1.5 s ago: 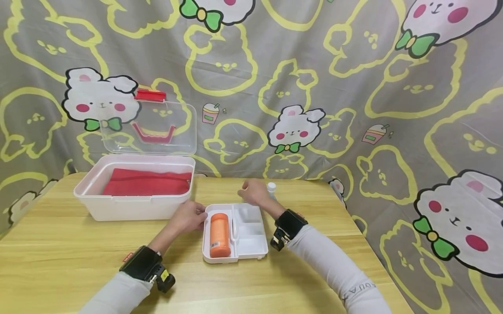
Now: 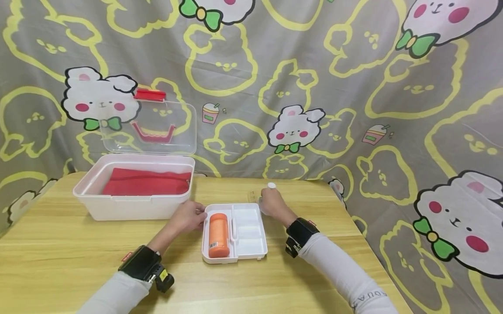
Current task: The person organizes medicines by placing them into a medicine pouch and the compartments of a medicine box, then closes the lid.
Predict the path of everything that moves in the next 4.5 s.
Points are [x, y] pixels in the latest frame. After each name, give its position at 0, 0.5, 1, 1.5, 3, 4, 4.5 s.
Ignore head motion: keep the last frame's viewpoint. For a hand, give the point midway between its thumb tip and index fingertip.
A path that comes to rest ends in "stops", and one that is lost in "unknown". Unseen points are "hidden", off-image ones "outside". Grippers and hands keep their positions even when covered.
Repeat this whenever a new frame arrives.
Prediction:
blue pill organizer: hidden [262, 203] [261, 202] [250, 205] [246, 243] [251, 244] [251, 244]
right hand: [266, 203] [268, 206] [268, 204] [253, 206] [247, 246] [250, 204] [265, 178]

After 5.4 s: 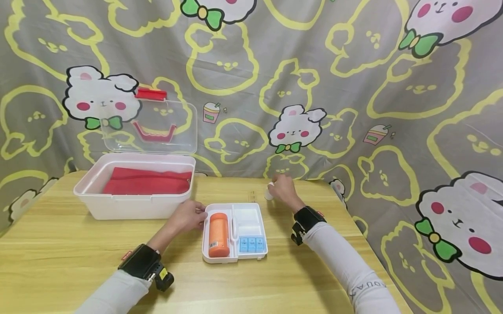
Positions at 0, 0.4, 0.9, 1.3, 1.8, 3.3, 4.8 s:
small white medicine bottle: [270, 191] [269, 191] [268, 191] [269, 192] [265, 192] [247, 224] [249, 227]
right hand: [272, 183] [272, 187] [272, 189] [273, 190] [270, 189] [253, 223] [251, 214]

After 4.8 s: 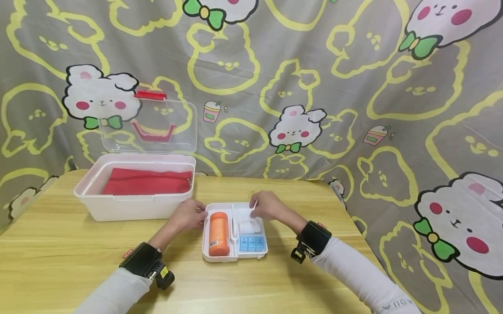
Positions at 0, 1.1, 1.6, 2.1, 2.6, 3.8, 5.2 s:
yellow pill organizer: hidden [252, 197] [254, 196] [254, 195] [255, 195] [250, 197] [242, 212]
right hand: [252, 214] [254, 197] [258, 198] [264, 200] [263, 201] [252, 198] [245, 215]

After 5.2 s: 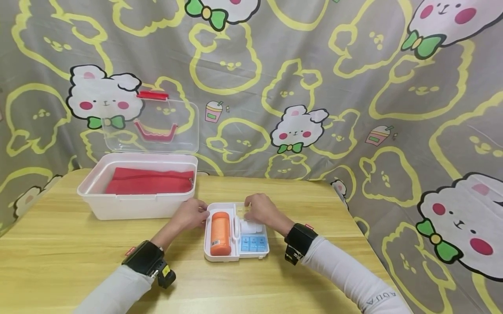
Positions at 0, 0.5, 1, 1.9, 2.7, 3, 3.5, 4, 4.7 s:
blue pill organizer: [254, 243] [254, 243] [254, 243] [254, 243] [254, 243] [254, 243] [254, 243] [254, 221] [196, 151]
small white medicine bottle: [251, 228] [251, 228] [251, 228] [251, 228] [251, 228] [251, 228] [251, 228] [253, 205] [200, 137]
yellow pill organizer: [244, 212] [249, 214] [249, 214] [249, 214] [249, 214] [249, 214] [249, 214] [251, 191] [204, 123]
white compartment tray: [237, 231] [237, 231] [237, 231] [237, 231] [238, 231] [237, 232] [238, 232] [238, 208] [179, 136]
left hand: [208, 215] [207, 215] [208, 215] [219, 199] [243, 224] [243, 224] [237, 224] [235, 198] [185, 123]
right hand: [247, 214] [256, 205] [261, 212] [261, 213] [262, 214] [262, 214] [263, 215] [265, 191] [227, 169]

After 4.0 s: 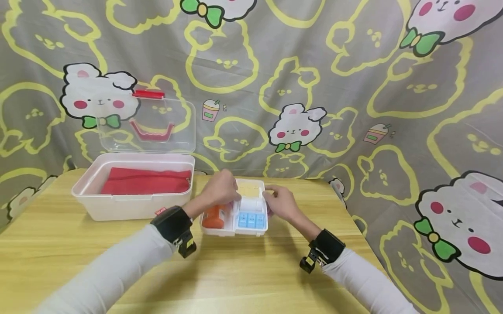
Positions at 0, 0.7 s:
blue pill organizer: [251, 221] [192, 151]
small white medicine bottle: [251, 205] [197, 136]
yellow pill organizer: [248, 190] [201, 122]
white compartment tray: [235, 208] [175, 135]
left hand: [232, 197] [180, 122]
right hand: [262, 191] [224, 169]

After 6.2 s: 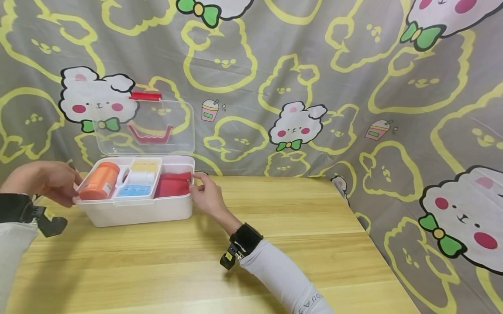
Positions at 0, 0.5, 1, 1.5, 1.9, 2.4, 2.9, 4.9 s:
blue pill organizer: [135, 190] [136, 192] [171, 193] [216, 194] [227, 195] [227, 195] [229, 206] [229, 211]
small white medicine bottle: [140, 178] [142, 179] [175, 181] [217, 182] [227, 183] [227, 183] [230, 192] [229, 196]
yellow pill organizer: [144, 167] [146, 168] [177, 169] [217, 171] [226, 171] [227, 172] [229, 179] [228, 182]
white compartment tray: [121, 180] [122, 181] [156, 183] [201, 183] [212, 183] [212, 184] [213, 193] [213, 198]
white medicine box with clear lid: [137, 191] [138, 193] [173, 192] [216, 192] [227, 193] [227, 194] [229, 204] [230, 207]
right hand: [191, 180] [193, 181] [224, 185] [265, 187] [276, 189] [276, 189] [280, 199] [281, 158]

